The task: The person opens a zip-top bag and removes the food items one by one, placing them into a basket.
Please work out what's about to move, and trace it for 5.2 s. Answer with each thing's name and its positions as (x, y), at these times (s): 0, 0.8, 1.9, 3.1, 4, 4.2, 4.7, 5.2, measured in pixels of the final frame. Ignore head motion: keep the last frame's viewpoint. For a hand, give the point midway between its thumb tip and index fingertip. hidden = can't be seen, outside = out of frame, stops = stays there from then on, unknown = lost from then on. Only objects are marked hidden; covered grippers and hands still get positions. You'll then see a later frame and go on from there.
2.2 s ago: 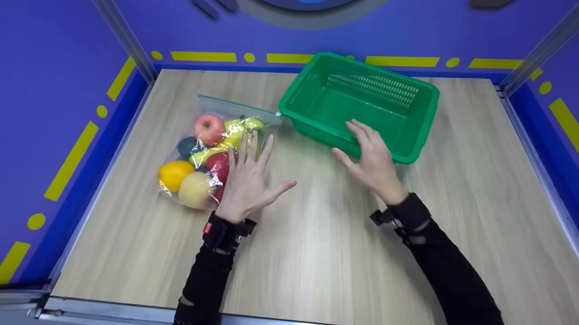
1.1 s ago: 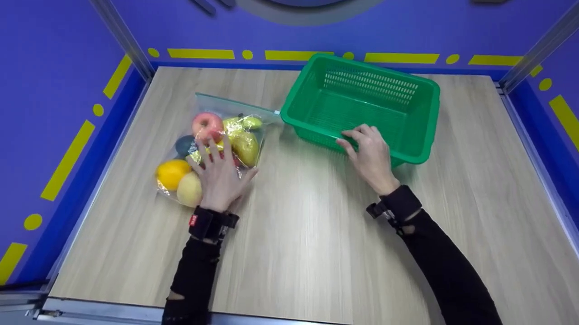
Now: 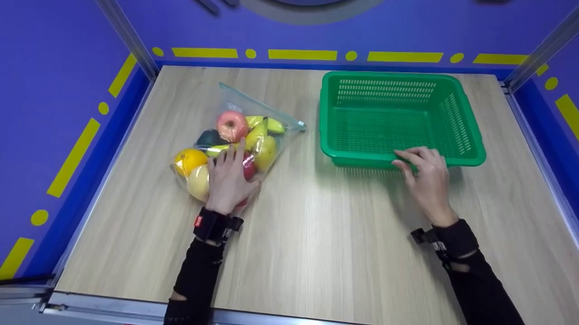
green plastic basket: (398, 120) (418, 129) stops
clear zip-top bag of fruit: (237, 147) (255, 157) (255, 159) (252, 159) (252, 172) (251, 173) (248, 176) (253, 180)
yellow banana: (266, 123) (289, 138) (287, 135) (296, 151) (300, 169) (299, 171) (292, 176) (286, 175)
pinkish-red apple: (232, 125) (255, 137) (256, 139) (266, 141) (273, 155) (273, 157) (272, 160) (276, 162)
yellow-green pear: (264, 152) (283, 171) (281, 175) (271, 183) (257, 196) (254, 197) (242, 193) (257, 192)
left hand: (256, 162) (271, 180) (258, 199) (254, 188) (300, 201) (296, 202) (278, 198) (256, 187)
right hand: (395, 160) (420, 173) (304, 156) (316, 187) (313, 197) (322, 188) (312, 178) (318, 172)

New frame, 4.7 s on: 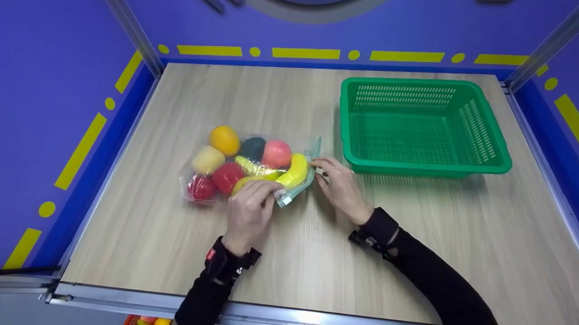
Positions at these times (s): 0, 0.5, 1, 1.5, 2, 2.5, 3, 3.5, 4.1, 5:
clear zip-top bag of fruit: (252, 170) (258, 172) (294, 189) (344, 188) (341, 189) (332, 198) (334, 200) (337, 196) (337, 193) (336, 190)
yellow banana: (296, 171) (290, 168) (318, 182) (375, 184) (374, 205) (367, 213) (368, 218) (372, 213) (369, 210) (366, 203)
pinkish-red apple: (277, 154) (281, 155) (326, 185) (374, 184) (363, 179) (352, 184) (356, 190) (358, 185) (355, 182) (351, 178)
yellow-green pear: (246, 187) (262, 185) (284, 182) (313, 178) (312, 181) (311, 183) (313, 187) (311, 184) (307, 182) (303, 178)
left hand: (282, 192) (261, 180) (262, 171) (293, 147) (303, 143) (309, 151) (309, 150) (302, 146) (293, 143) (279, 140)
right hand: (315, 173) (321, 167) (365, 165) (412, 152) (390, 145) (322, 151) (318, 152) (339, 153) (374, 155) (420, 158)

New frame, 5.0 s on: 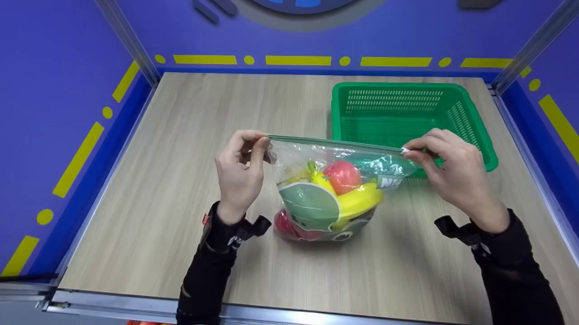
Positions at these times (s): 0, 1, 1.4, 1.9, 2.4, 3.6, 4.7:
clear zip-top bag of fruit: (327, 190) (325, 188) (325, 188) (324, 186) (325, 193) (329, 201) (330, 213)
yellow banana: (356, 201) (355, 199) (355, 199) (355, 199) (354, 209) (349, 238) hidden
pinkish-red apple: (341, 178) (341, 177) (341, 177) (341, 178) (341, 183) (348, 194) (347, 198)
yellow-green pear: (296, 179) (294, 177) (294, 177) (296, 180) (297, 185) (304, 199) (302, 206)
left hand: (271, 142) (272, 138) (272, 139) (279, 135) (309, 160) (300, 151) (309, 161)
right hand: (407, 157) (364, 155) (357, 158) (353, 158) (344, 167) (357, 228) (345, 250)

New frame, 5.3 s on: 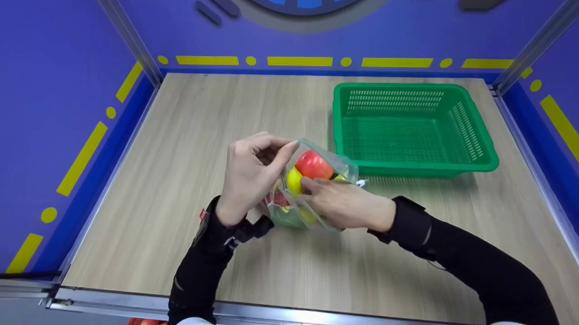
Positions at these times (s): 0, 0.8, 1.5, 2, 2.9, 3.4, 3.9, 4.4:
yellow banana: (298, 183) (301, 190) (384, 149) (417, 94) (363, 110) (359, 125) (359, 114) (359, 114)
pinkish-red apple: (314, 167) (301, 173) stops
left hand: (300, 151) (295, 145) (295, 143) (295, 144) (292, 146) stops
right hand: (311, 209) (315, 199) (379, 157) (419, 102) (367, 119) (368, 137) (357, 119) (348, 127)

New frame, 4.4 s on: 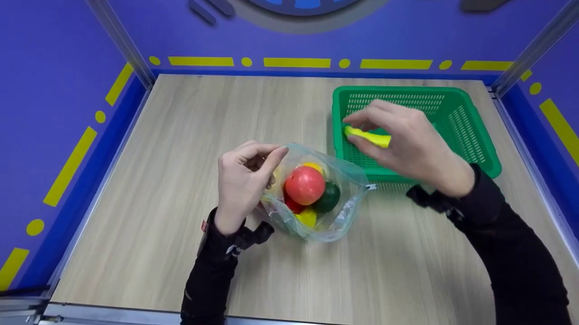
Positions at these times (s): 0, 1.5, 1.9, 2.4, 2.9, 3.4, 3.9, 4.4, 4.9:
pinkish-red apple: (305, 185) (300, 190) (303, 188) (323, 193) (388, 153) (397, 119) (385, 116) (382, 119) (379, 121)
right hand: (350, 138) (299, 191) (297, 196) (314, 203) (372, 157) (387, 124) (378, 122) stops

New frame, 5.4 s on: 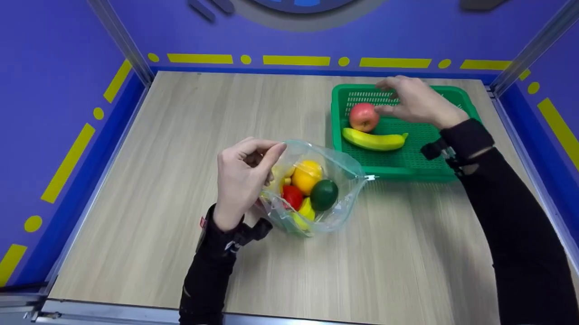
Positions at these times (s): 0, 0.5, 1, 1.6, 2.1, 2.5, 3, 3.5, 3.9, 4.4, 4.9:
clear zip-top bag of fruit: (309, 188) (309, 188) (304, 188) (302, 188) (295, 189) (294, 189) (298, 187) (300, 186) (305, 186) stops
yellow-green pear: (273, 181) (274, 181) (273, 180) hidden hidden hidden (288, 185) (326, 189) (373, 133) (366, 137) (358, 152)
right hand: (376, 105) (368, 128) (310, 207) (283, 194) (277, 189) (271, 191) (282, 190) (313, 193) (360, 138) (360, 143) (358, 161)

